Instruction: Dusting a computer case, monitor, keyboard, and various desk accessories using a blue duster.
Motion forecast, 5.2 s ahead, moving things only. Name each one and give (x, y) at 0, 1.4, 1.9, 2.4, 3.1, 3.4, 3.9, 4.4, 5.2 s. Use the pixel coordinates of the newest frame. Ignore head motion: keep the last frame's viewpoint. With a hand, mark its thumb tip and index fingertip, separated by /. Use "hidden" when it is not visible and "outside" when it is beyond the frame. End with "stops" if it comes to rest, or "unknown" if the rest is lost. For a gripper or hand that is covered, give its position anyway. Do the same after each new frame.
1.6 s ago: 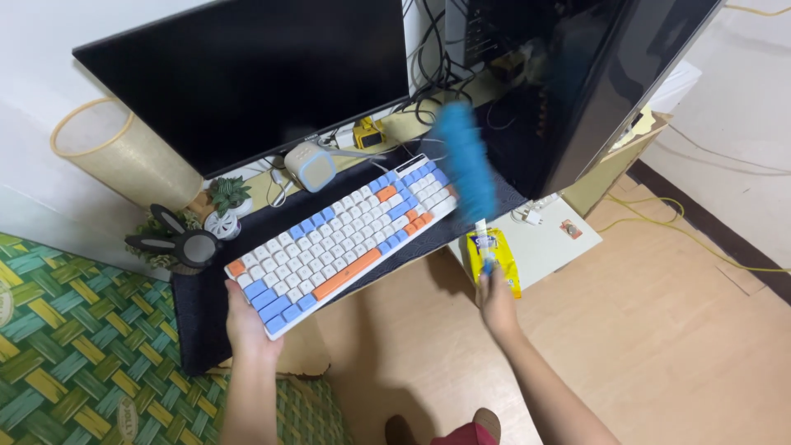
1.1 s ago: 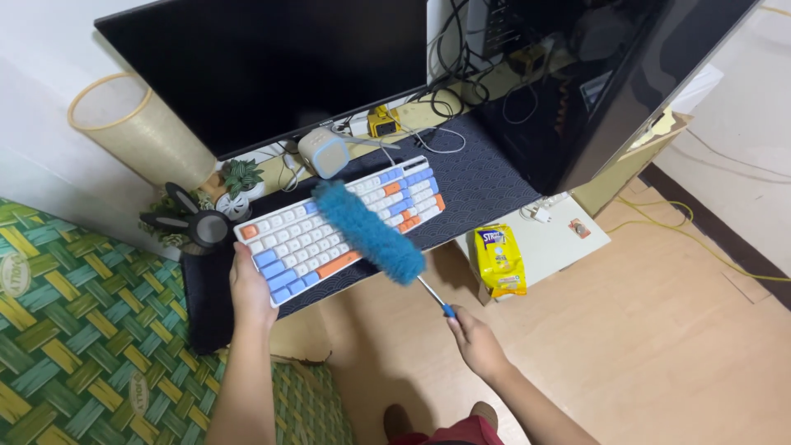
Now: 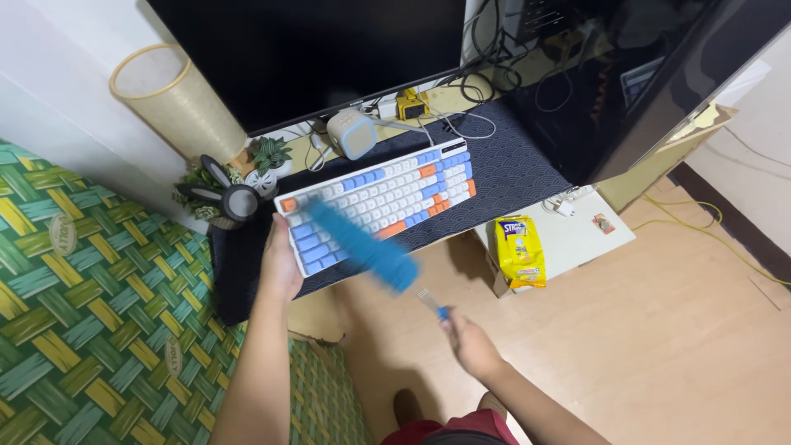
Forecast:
blue fluffy duster: (365, 247) (506, 186) (364, 221) (536, 148) (509, 167) (482, 161) (516, 139) (470, 178) (387, 245)
white, blue and orange keyboard: (377, 205) (359, 228) (364, 230) (356, 226) (352, 179) (336, 129) (343, 94) (360, 89) (338, 125)
left hand: (287, 219)/(301, 211) (274, 255)/(283, 241) (285, 261)/(290, 245) (283, 256)/(292, 242) (266, 222)/(276, 215) (231, 221)/(241, 205) (222, 217)/(225, 200) (234, 206)/(238, 188) (236, 201)/(244, 188)
right hand: (446, 321)/(448, 312) (528, 305)/(533, 301) (481, 294)/(481, 285) (568, 271)/(582, 252) (557, 243)/(558, 228) (536, 217)/(535, 204) (538, 209)/(538, 201) (521, 249)/(513, 251) (489, 301)/(478, 294)

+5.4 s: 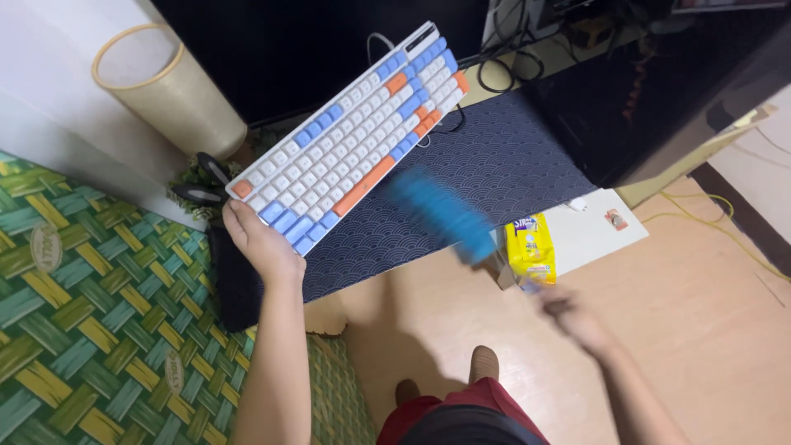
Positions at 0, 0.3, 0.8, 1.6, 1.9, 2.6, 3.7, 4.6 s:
blue fluffy duster: (447, 216) (547, 202) (597, 226) (519, 203) (445, 222) (335, 239) (282, 289) (307, 242)
white, blue and orange keyboard: (349, 142) (364, 175) (374, 217) (390, 202) (408, 202) stops
black bunny-ear stand: (213, 185) (213, 185) (213, 185) (213, 185) (213, 185) (206, 220) (220, 237) (190, 252)
left hand: (234, 205)/(245, 186) (251, 214)/(266, 201) (271, 229)/(286, 220) (300, 215)/(312, 210) (306, 217)/(308, 213) (224, 223)/(218, 222) (234, 231)/(233, 221) (193, 229)/(202, 219)
right hand: (552, 312)/(533, 296) (588, 310)/(589, 289) (605, 336)/(610, 316) (558, 325)/(562, 301) (513, 327)/(514, 302) (426, 311)/(417, 282) (383, 338)/(370, 315) (401, 300)/(396, 279)

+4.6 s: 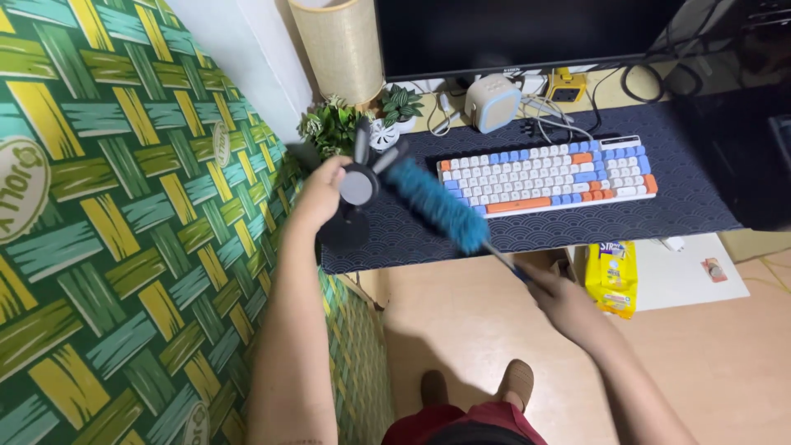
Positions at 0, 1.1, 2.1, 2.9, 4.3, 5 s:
blue fluffy duster: (440, 208) (543, 141) outside (640, 128) (510, 163) (692, 163)
black bunny-ear stand: (357, 187) (383, 164) (716, 91) (698, 124) stops
white round slotted air freshener: (383, 133) (383, 133) (383, 133) (383, 133) (413, 150) (596, 151)
left hand: (342, 167)/(350, 160) (364, 163)/(361, 156) (686, 103)/(676, 96) (582, 130)/(585, 125) (424, 169)/(394, 142) (595, 181)/(573, 132)
right hand: (526, 287)/(520, 266) (642, 243)/(631, 230) outside/(772, 298) (701, 274)/(679, 273) (557, 279)/(547, 283) (674, 315)/(659, 308)

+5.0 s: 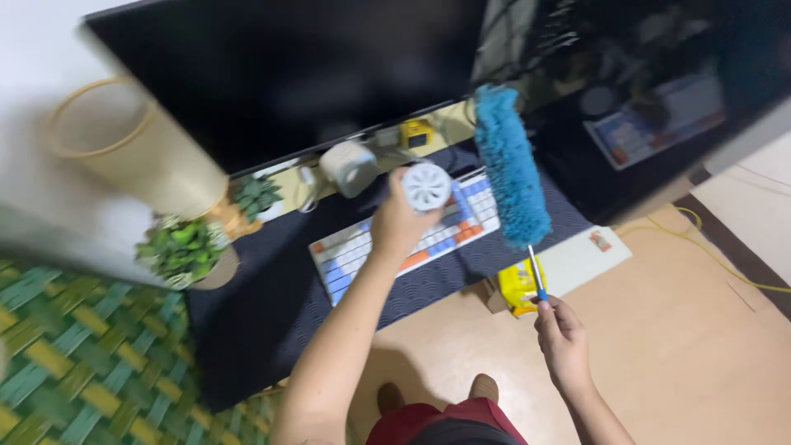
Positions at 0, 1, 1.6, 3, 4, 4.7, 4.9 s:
blue fluffy duster: (513, 171) (601, 209) (679, 276) (663, 330) (607, 310) (587, 287) (515, 269)
white round slotted air freshener: (426, 187) (537, 214) (565, 208) (572, 300) (563, 253) stops
yellow wipes pack: (522, 286) (522, 286) (522, 286) (522, 286) (545, 270) (532, 301) (532, 301)
left hand: (440, 210)/(406, 172) (544, 240)/(522, 185) (578, 227)/(565, 185) (596, 324)/(581, 281) (549, 287)/(554, 282) (532, 240)/(538, 233) (459, 225)/(461, 216)
right hand: (541, 307)/(531, 303) (627, 345)/(626, 338) (631, 392)/(626, 381) (659, 426)/(643, 420) (635, 402)/(622, 401) (674, 398)/(658, 400) (608, 370)/(594, 373)

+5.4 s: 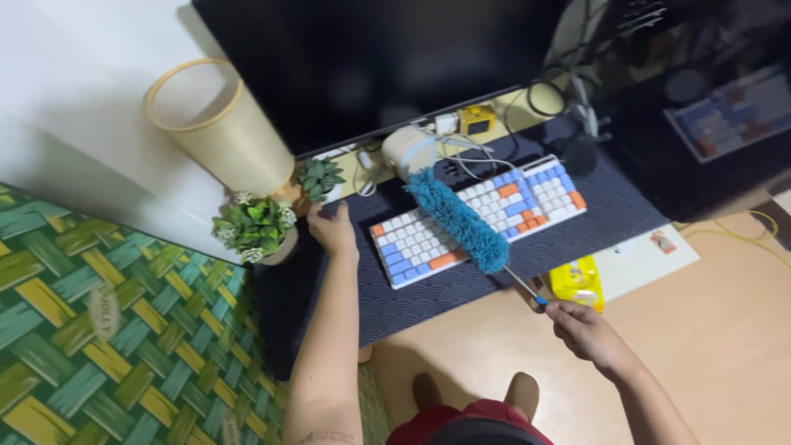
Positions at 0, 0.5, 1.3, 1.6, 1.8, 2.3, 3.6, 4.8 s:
blue fluffy duster: (461, 225) (441, 240) (469, 239) (520, 253) (619, 279) (607, 326) (618, 314) (624, 292)
small striped plant in white pot: (321, 180) (320, 176) (370, 207) (477, 271) (570, 331) (618, 391) (606, 355) (572, 377)
left hand: (345, 202)/(321, 201) (348, 191)/(307, 188) (390, 219)/(349, 202) (481, 267)/(453, 239) (545, 313)/(523, 285) (594, 362)/(574, 329) (594, 353)/(561, 314) (544, 348)/(523, 308)
right hand: (553, 308)/(543, 318) (533, 323)/(530, 328) (560, 347)/(544, 348) (612, 398)/(596, 388) (667, 441)/(656, 427) outside outside outside/(690, 433)

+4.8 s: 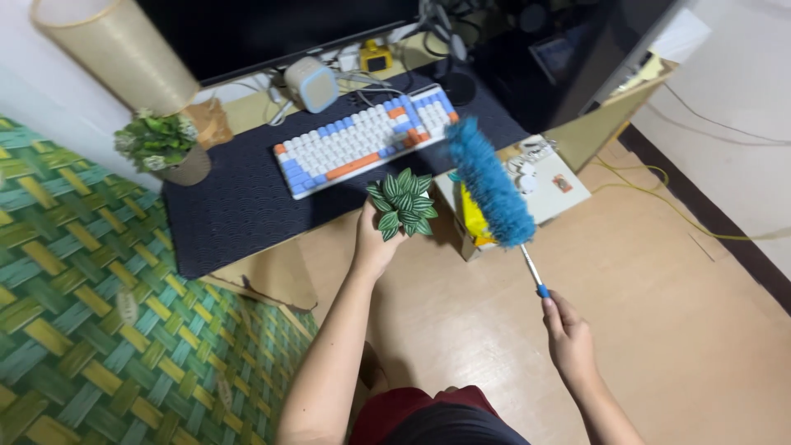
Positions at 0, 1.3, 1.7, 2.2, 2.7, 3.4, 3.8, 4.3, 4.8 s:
blue fluffy duster: (492, 187) (435, 148) (436, 170) (424, 174) (318, 138) (249, 116) (250, 111) (217, 114) (233, 95)
small striped plant in white pot: (402, 204) (330, 125) (351, 132) (334, 164) (213, 185) (213, 165) (214, 153) (216, 148) (222, 150)
left hand: (415, 224)/(397, 190) (336, 130)/(339, 114) (376, 151)/(367, 132) (360, 176)/(342, 162) (247, 187)/(232, 182) (240, 172)/(223, 167) (242, 156)/(230, 152) (245, 153)/(227, 149) (249, 151)/(232, 150)
right hand: (543, 304)/(541, 297) (477, 261)/(477, 255) (501, 281)/(502, 272) (497, 261)/(498, 255) (394, 214)/(395, 202) (296, 164)/(294, 153) (291, 163)/(290, 152) (281, 159)/(277, 147) (285, 145)/(282, 133)

